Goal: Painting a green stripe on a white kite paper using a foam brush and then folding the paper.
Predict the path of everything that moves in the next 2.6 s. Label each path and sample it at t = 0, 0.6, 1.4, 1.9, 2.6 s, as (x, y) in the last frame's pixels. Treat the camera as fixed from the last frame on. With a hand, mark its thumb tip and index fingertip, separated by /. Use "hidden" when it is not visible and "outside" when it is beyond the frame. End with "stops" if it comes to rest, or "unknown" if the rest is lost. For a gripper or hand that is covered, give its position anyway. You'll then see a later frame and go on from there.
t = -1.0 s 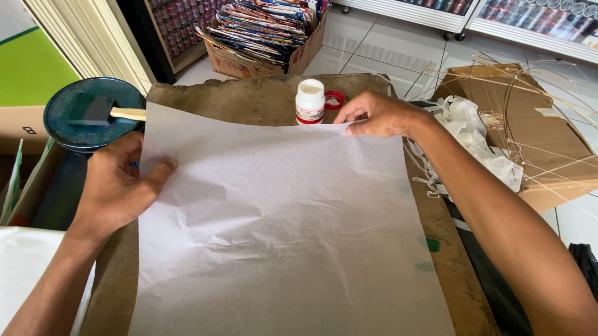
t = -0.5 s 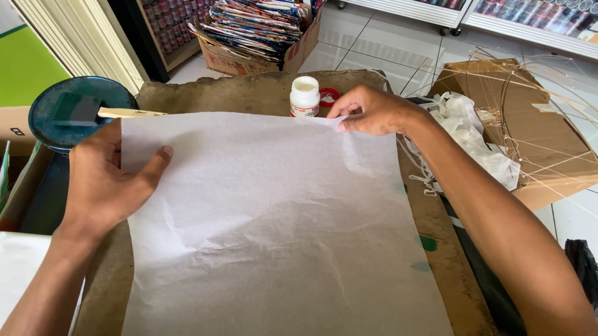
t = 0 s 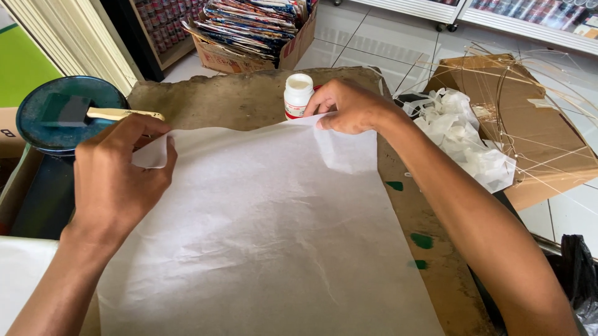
white kite paper sheet: (262, 238) (263, 238) (255, 236) (256, 239) (242, 248)
left hand: (164, 142)/(165, 126) (154, 148)/(154, 127) (114, 154)/(144, 144) (218, 175)/(221, 150) (233, 160)/(242, 141)
right hand: (318, 126)/(305, 118) (320, 125)/(310, 117) (307, 140)/(308, 138) (296, 152)/(292, 145) (265, 150)/(258, 135)

